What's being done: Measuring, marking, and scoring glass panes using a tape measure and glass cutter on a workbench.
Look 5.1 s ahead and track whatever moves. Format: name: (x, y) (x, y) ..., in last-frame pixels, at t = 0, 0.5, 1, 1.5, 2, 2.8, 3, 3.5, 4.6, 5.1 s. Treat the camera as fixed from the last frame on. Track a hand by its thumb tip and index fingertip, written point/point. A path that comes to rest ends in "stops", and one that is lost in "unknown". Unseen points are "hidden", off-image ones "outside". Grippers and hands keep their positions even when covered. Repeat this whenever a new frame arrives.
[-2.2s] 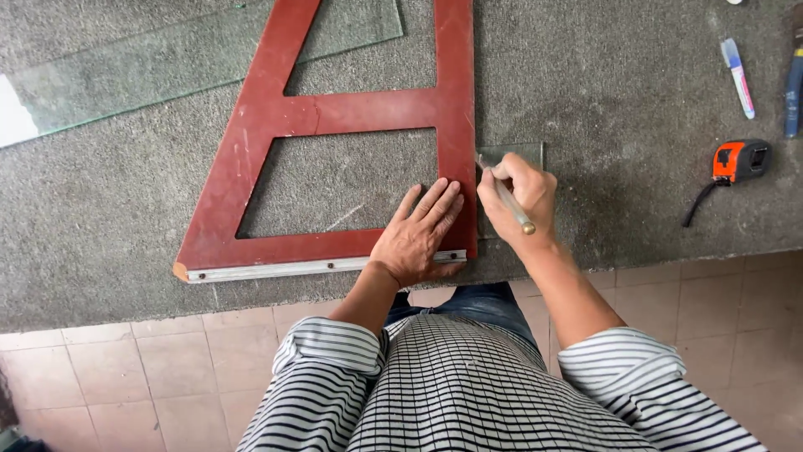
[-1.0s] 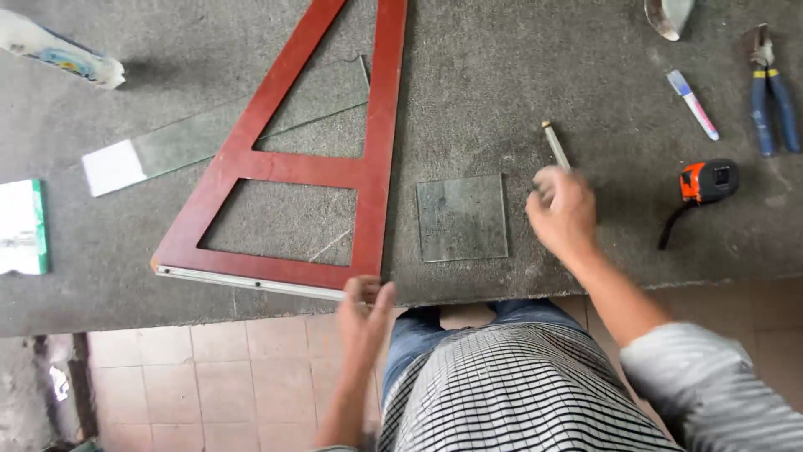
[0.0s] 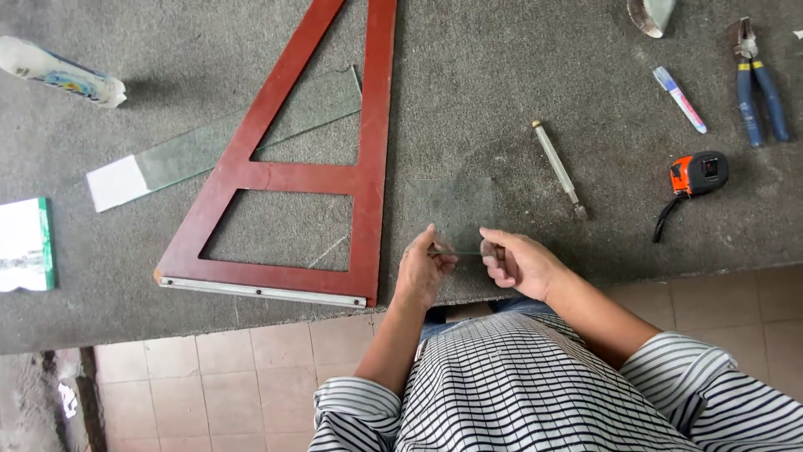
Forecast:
clear glass pane: (452, 216) (455, 199) (474, 215) (477, 217) (481, 222) (426, 220) (434, 219) (466, 201) (491, 215) (456, 224)
left hand: (432, 224)/(438, 246) (438, 222)/(471, 261) (472, 250)/(507, 290) (480, 260)/(511, 302) (483, 256)/(514, 293) (466, 245)/(478, 281) (462, 245)/(471, 282) (442, 238)/(469, 278) (489, 273)/(495, 317) (467, 273)/(469, 309)
right hand: (479, 230)/(484, 249) (489, 244)/(486, 274) (518, 275)/(507, 305) (526, 288)/(521, 320) (527, 272)/(523, 313) (494, 234)/(504, 250) (518, 241)/(546, 257) (499, 236)/(493, 263) (524, 286)/(524, 321) (544, 276)/(541, 294)

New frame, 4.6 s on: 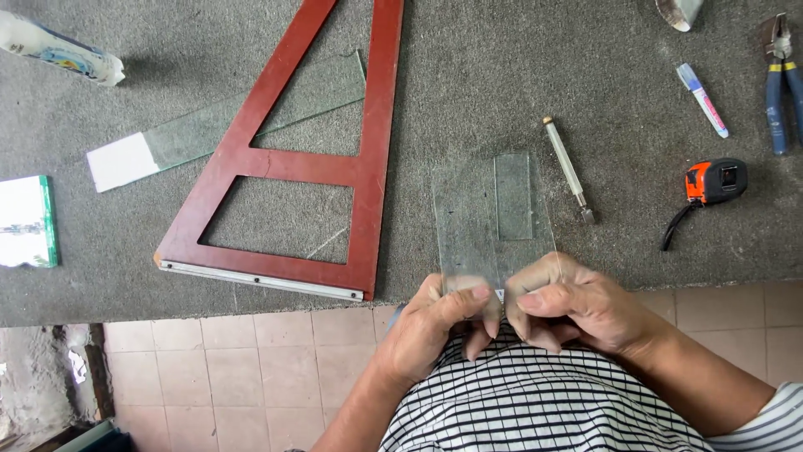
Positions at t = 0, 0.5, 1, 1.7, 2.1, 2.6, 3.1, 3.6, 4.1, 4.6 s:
clear glass pane: (494, 226) (456, 234) (441, 211) (450, 233) (438, 228) (394, 215) (408, 221) (448, 199) hidden hidden
narrow clear glass strip: hidden (527, 241) (509, 198) (497, 185) (497, 185) (497, 185) (497, 185) (497, 185) hidden hidden
stack of small bluish glass squares: hidden hidden hidden hidden hidden (498, 214) (466, 147) (449, 144) hidden hidden
left hand: (488, 291)/(491, 333) (465, 286)/(465, 324) (441, 247)/(433, 274) (386, 307)/(438, 282) (426, 210)/(452, 261) (403, 201)/(432, 249) (420, 200)/(439, 243) (402, 195)/(433, 235) unknown
right hand: (523, 304)/(521, 338) (546, 289)/(542, 308) (504, 233)/(512, 250) (499, 219)/(499, 260) (480, 220)/(472, 253) (493, 206)/(486, 232) (446, 148)/(465, 172) (467, 191)/(480, 217) (298, 209)/(311, 226) (544, 319)/(529, 317)

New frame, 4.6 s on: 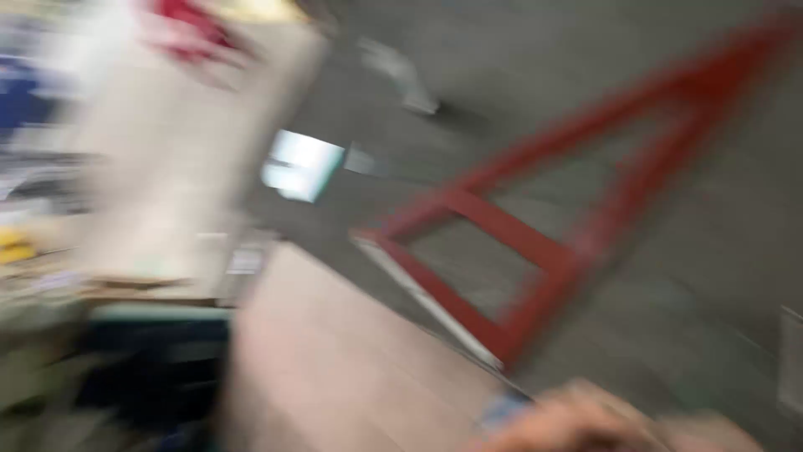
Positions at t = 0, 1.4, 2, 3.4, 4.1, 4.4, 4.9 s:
narrow clear glass strip: hidden (653, 322) (665, 365) (531, 333) (531, 328) (601, 335) (643, 370)
left hand: (627, 427)/(597, 446) (589, 269)/(550, 253) (623, 322)/(627, 348) (517, 314)/(518, 348) (548, 317)/(547, 360) (576, 323)/(563, 363) (605, 362)/(589, 399)
right hand: outside (620, 348)/(662, 361) (655, 380)/(677, 390) (642, 368)/(643, 391) (600, 308)/(581, 338) (603, 337)/(601, 364) (632, 375)/(615, 404)

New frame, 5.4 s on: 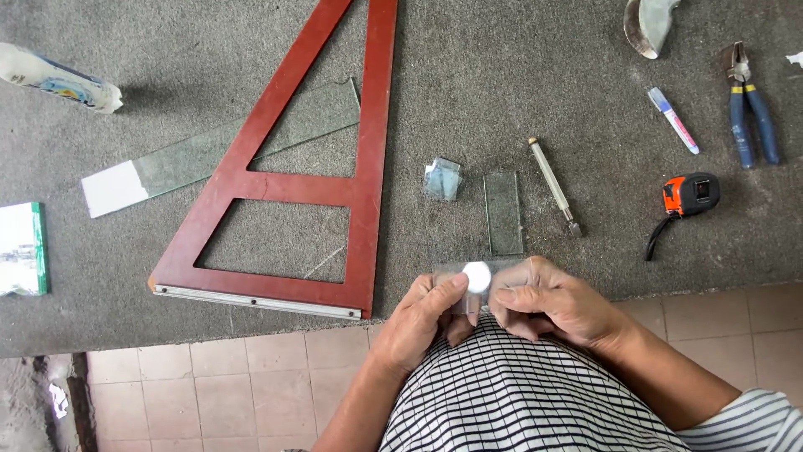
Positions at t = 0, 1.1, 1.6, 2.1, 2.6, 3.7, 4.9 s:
narrow clear glass strip: (503, 213) (503, 213) (503, 213) (503, 213) (504, 210) (518, 221) (482, 252)
narrow clear glass strip: (479, 279) (441, 279) (468, 271) (455, 247) hidden hidden hidden
stack of small bluish glass squares: (442, 180) (442, 180) (442, 180) (442, 180) (443, 178) (448, 181) (428, 156)
left hand: (466, 275)/(477, 322) (439, 263)/(470, 304) (456, 251)/(472, 287) (469, 235)/(455, 231) (442, 184)/(413, 159) (457, 190)/(443, 166) (449, 244)/(472, 282)
right hand: (497, 291)/(499, 327) (509, 277)/(506, 311) (466, 249)/(475, 292) (452, 270)/(471, 273) (500, 245)/(531, 237) (521, 248)/(528, 264) (515, 238)/(510, 265)

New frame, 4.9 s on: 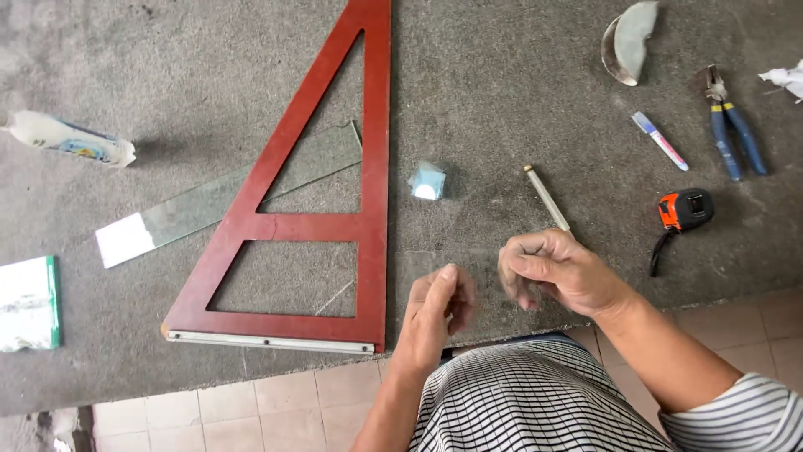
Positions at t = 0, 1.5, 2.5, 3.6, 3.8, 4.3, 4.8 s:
narrow clear glass strip: (483, 274) (398, 313) (453, 318) (471, 326) (470, 325) (477, 330) (455, 317)
left hand: (451, 267)/(477, 303) (416, 300)/(429, 328) (427, 309)/(452, 352) (450, 320)/(473, 358) (455, 318)/(477, 360) (451, 325)/(476, 362) (450, 300)/(478, 345)
right hand: (514, 258)/(512, 284) (478, 212)/(478, 230) (464, 313)/(473, 344) (490, 326)/(492, 362) (487, 329)/(491, 361) (505, 328)/(506, 357) (506, 291)/(505, 337)

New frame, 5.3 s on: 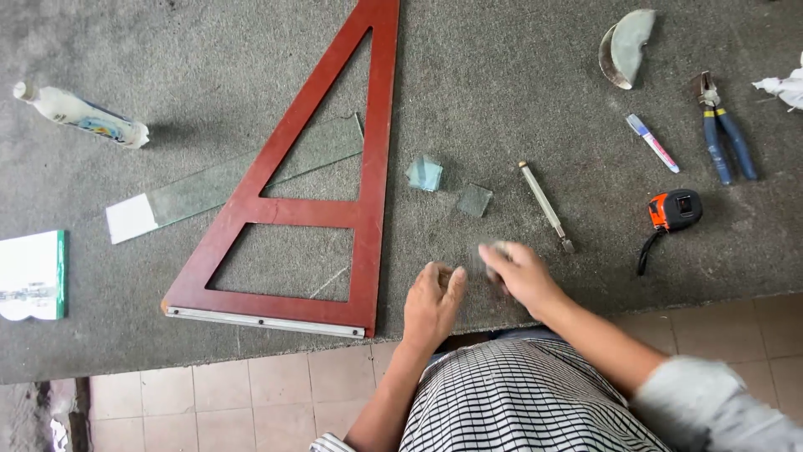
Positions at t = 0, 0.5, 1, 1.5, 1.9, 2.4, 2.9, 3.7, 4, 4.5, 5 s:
stack of small clear glass squares: (473, 200) (471, 199) (472, 207) (664, 291) (626, 293) (618, 276) (566, 141) (611, 292) (608, 216) (592, 176) (579, 146)
left hand: (464, 269)/(453, 278) (435, 256)/(414, 235) (446, 190)/(426, 153) (433, 192)/(417, 164) (433, 193)/(411, 166) (434, 194)/(414, 169) (436, 195)/(414, 168) (434, 195)/(410, 168) (431, 197)/(409, 170) (432, 196)/(410, 169) (442, 181)/(427, 172)
right hand: (481, 244)/(485, 272) (477, 225)/(490, 211) (473, 224)/(476, 189) (639, 303)/(686, 291) (606, 296)/(645, 278) (599, 281)/(636, 259) (553, 151)/(584, 119) (588, 288)/(624, 272) (584, 225)/(624, 203) (571, 182)/(606, 159) (543, 192)/(558, 174)

